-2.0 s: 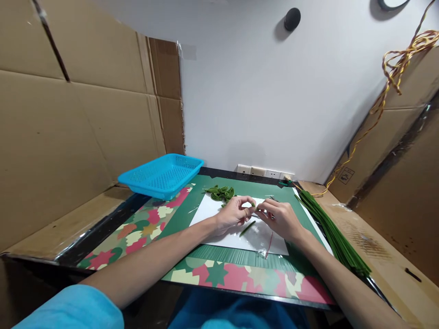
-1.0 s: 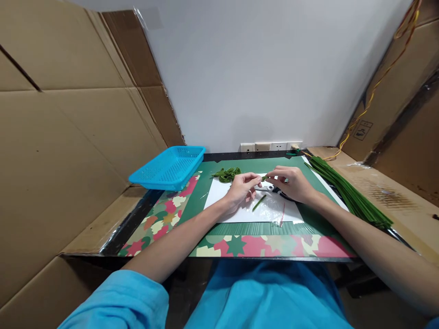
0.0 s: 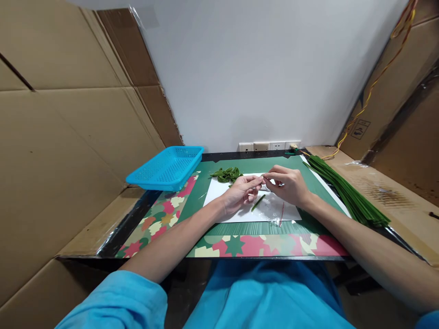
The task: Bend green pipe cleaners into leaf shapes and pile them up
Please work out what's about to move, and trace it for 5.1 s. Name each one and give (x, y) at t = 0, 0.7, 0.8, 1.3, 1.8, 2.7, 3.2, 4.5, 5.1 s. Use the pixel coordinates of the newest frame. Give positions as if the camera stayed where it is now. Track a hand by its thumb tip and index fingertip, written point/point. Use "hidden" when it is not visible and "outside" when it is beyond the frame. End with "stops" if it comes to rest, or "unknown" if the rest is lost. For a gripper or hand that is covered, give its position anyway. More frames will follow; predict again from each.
long green pipe cleaner: hidden hidden hidden hidden hidden (323, 168) (271, 156) (262, 161) (263, 159)
left hand: (265, 178)/(263, 186) (263, 174)/(259, 183) (260, 172)/(256, 181) (245, 166)/(238, 174) (248, 175)/(247, 181) (237, 171)/(233, 176) (237, 160)/(240, 163) (258, 174)/(263, 182) (263, 177)/(273, 184)
right hand: (265, 178)/(263, 184) (262, 177)/(260, 179) (261, 179)/(260, 181) (257, 202)/(257, 204) (295, 165)/(295, 166) (299, 153)/(297, 150) (279, 170)/(267, 163) (270, 175)/(258, 165) (272, 172)/(259, 162)

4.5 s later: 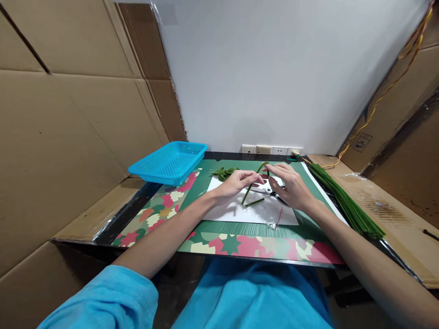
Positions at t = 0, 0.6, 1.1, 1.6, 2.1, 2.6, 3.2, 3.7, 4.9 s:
long green pipe cleaner: (265, 164) (266, 162) (268, 161) (267, 166) (267, 174) (286, 160) (278, 170) (279, 181) (278, 186)
left hand: (260, 176)/(264, 184) (265, 179)/(274, 187) (268, 180)/(274, 195) (270, 182)/(272, 202) (266, 189)/(258, 201) (270, 185)/(265, 172) (281, 200)/(281, 205) (289, 202)/(281, 210) (293, 209)/(285, 214)
right hand: (271, 178)/(260, 167) (274, 175)/(262, 164) (276, 173)/(265, 164) (274, 173)/(264, 169) (266, 173)/(259, 175) (285, 158)/(273, 161) (287, 158)/(262, 172) (283, 159)/(264, 172) (282, 161)/(269, 182)

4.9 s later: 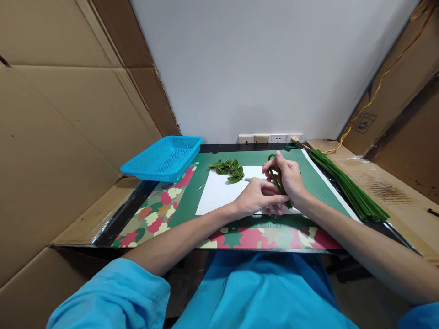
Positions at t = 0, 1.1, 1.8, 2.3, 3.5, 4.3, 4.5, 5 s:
long green pipe cleaner: (277, 176) (277, 176) (278, 179) (281, 185) (277, 178) (279, 183) stops
left hand: (294, 199)/(285, 204) (294, 199)/(284, 204) (293, 199)/(285, 207) (289, 206)/(285, 216) (285, 198)/(284, 207) (287, 202)/(285, 209) (287, 199)/(287, 207) (287, 197)/(287, 204)
right hand: (280, 149)/(267, 172) (279, 150)/(270, 175) (281, 150)/(271, 173) (279, 151)/(276, 163) (282, 151)/(269, 153) stops

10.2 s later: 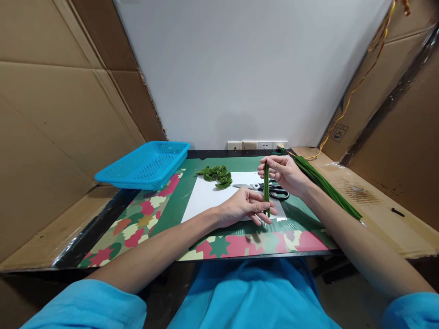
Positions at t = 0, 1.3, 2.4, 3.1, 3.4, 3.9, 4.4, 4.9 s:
long green pipe cleaner: (267, 187) (268, 188) (262, 193) (262, 194) (255, 180) (253, 171) (273, 165) (269, 164)
left hand: (274, 206)/(273, 210) (274, 205)/(277, 208) (270, 196)/(274, 197) (269, 197)/(273, 202) (259, 183)/(262, 189) (248, 173)/(249, 171) (252, 178)/(248, 168) (252, 174)/(246, 176)
right hand: (268, 160)/(262, 162) (268, 161)/(262, 160) (265, 166)/(260, 165) (261, 168)/(260, 167) (263, 168)/(261, 166) (259, 173)/(257, 171) (254, 178)/(252, 180) (264, 164)/(261, 164)

